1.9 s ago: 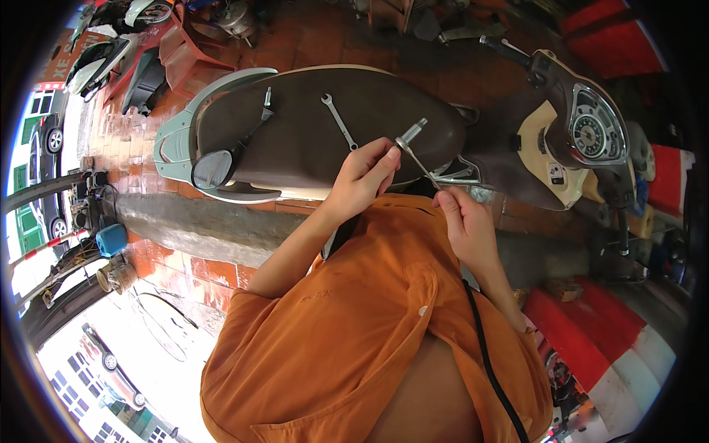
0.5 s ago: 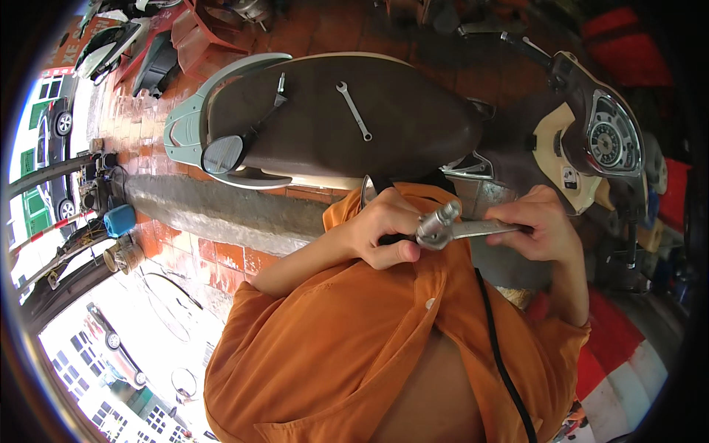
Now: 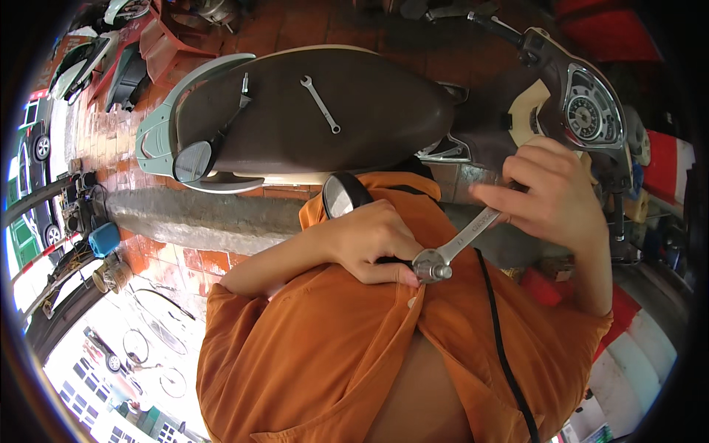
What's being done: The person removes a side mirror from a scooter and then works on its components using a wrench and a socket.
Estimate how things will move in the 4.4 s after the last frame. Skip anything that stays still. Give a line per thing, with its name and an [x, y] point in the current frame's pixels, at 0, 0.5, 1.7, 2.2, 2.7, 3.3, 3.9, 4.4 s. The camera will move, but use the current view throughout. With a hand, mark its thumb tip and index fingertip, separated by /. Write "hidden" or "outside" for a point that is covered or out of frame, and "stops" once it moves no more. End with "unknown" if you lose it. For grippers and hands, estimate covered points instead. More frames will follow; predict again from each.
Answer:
black side mirror with bare metal mounting bolt: [352, 206] [372, 205] [425, 257] [418, 236] [310, 211] [339, 202] [322, 202] [319, 217]
larger silver combination wrench: [474, 229] [475, 270] [378, 301] [405, 245] [346, 181] [399, 187] [407, 176] [428, 152]
left hand: [415, 290]/[413, 276] [426, 297]/[430, 289] [438, 268]/[418, 259] [410, 242]/[395, 238] [428, 218]/[419, 219] [404, 162]/[398, 174] [370, 116]/[352, 152] [372, 115]/[354, 155]
right hand: [483, 231]/[485, 207] [465, 185]/[515, 204] [283, 272]/[267, 282] [309, 248]/[286, 249] [360, 211]/[325, 200] [331, 234]/[377, 229] [401, 266]/[423, 227] [447, 185]/[434, 168]

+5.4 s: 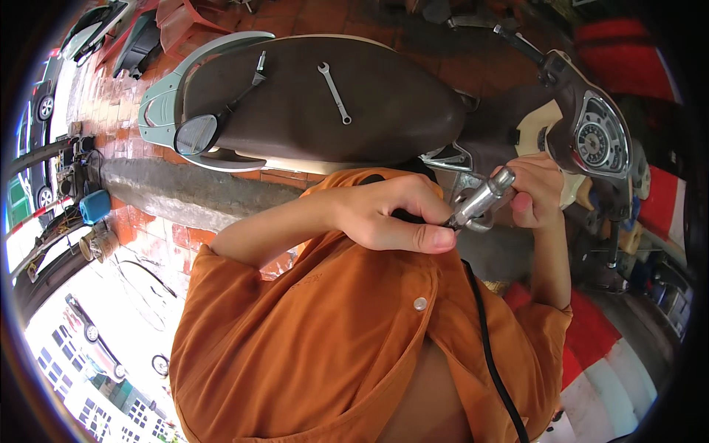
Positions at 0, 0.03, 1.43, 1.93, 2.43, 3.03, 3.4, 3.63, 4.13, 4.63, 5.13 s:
black side mirror with bare metal mounting bolt: [399, 214] [399, 214] [394, 165] [415, 158] [406, 169] [397, 175] [364, 184] [324, 191] [303, 197] [301, 181] [320, 168]
larger silver combination wrench: [498, 205] [499, 204] [489, 166] [504, 163] [481, 190] [473, 195] [463, 176] [435, 126] [372, 86] stops
left hand: [449, 248]/[406, 242] [450, 247]/[407, 241] [454, 149]/[418, 194] [467, 145]/[422, 189] [460, 160]/[423, 192] [450, 167]/[413, 197] [425, 151]/[384, 190] [385, 149]/[349, 188] [348, 144]/[331, 181] [347, 127]/[329, 162] [371, 150]/[336, 174]
right hand: [501, 205]/[496, 176] [504, 203]/[498, 175] [490, 181]/[491, 212] [515, 176]/[512, 200] [494, 197]/[493, 227] [492, 199]/[485, 230] [475, 183]/[472, 209] [439, 132]/[433, 150] [375, 93]/[379, 89] [383, 91]/[386, 83] [370, 132]/[378, 137]

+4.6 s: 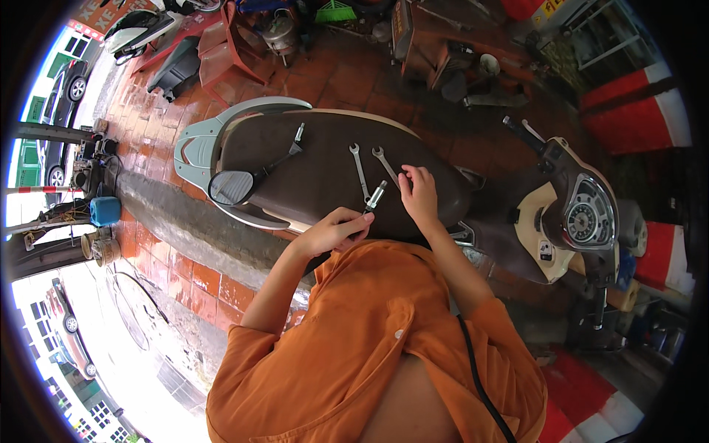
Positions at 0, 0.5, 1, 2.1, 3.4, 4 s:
black side mirror with bare metal mounting bolt: [327, 253] [345, 245] [368, 249] [318, 242] [308, 206] [320, 208]
left hand: [371, 213]/[352, 240] [390, 235]/[358, 251] [386, 263]/[373, 261] [395, 251]/[382, 248] [362, 208]/[360, 185] [296, 160]/[291, 154]
right hand: [401, 176]/[405, 169] [390, 220]/[395, 223] [396, 252]/[394, 240] [405, 232]/[404, 229] [389, 192]/[394, 186] [388, 198]/[385, 188]

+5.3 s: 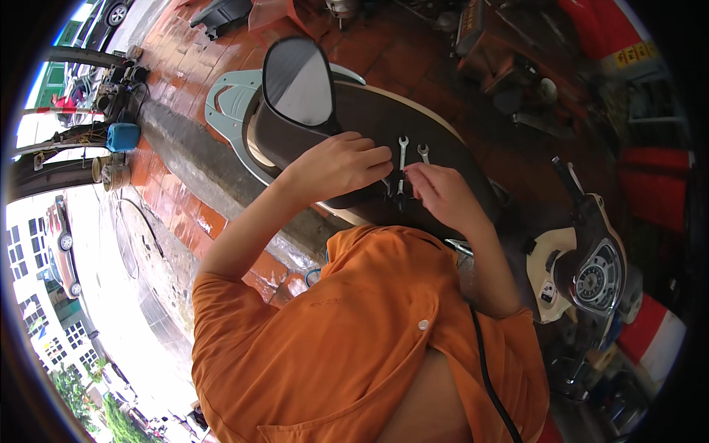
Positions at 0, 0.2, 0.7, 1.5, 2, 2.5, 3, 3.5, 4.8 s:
black side mirror with rubber boot: [321, 120] [317, 123] [346, 197] [337, 179] [405, 159] [426, 157] [441, 224] [435, 212] [367, 228]
left hand: [369, 174]/[379, 167] [382, 180]/[397, 169] [400, 252]/[404, 202] [403, 258]/[389, 212] [417, 264]/[429, 199] [426, 252]/[438, 203] [403, 287]/[418, 262] [420, 240]/[414, 223] [419, 217]/[414, 204]
right hand: [413, 174]/[410, 169] [432, 179]/[424, 184] [433, 237]/[442, 223] [432, 246]/[423, 239] [472, 244]/[442, 219] [536, 183]/[472, 156] [445, 194]/[423, 200] [424, 211]/[403, 202] [466, 245]/[458, 236]

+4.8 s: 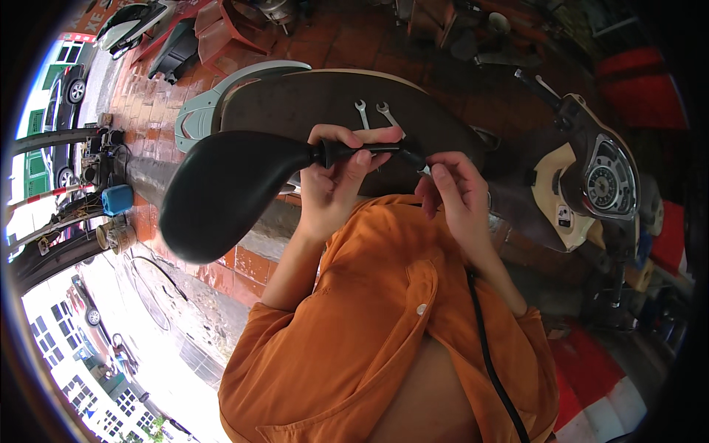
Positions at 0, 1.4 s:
black side mirror with rubber boot: [294, 161] [390, 56]
left hand: [363, 148]/[353, 137] [412, 34]/[405, 54]
right hand: [435, 168]/[425, 163] [444, 147]/[448, 130]

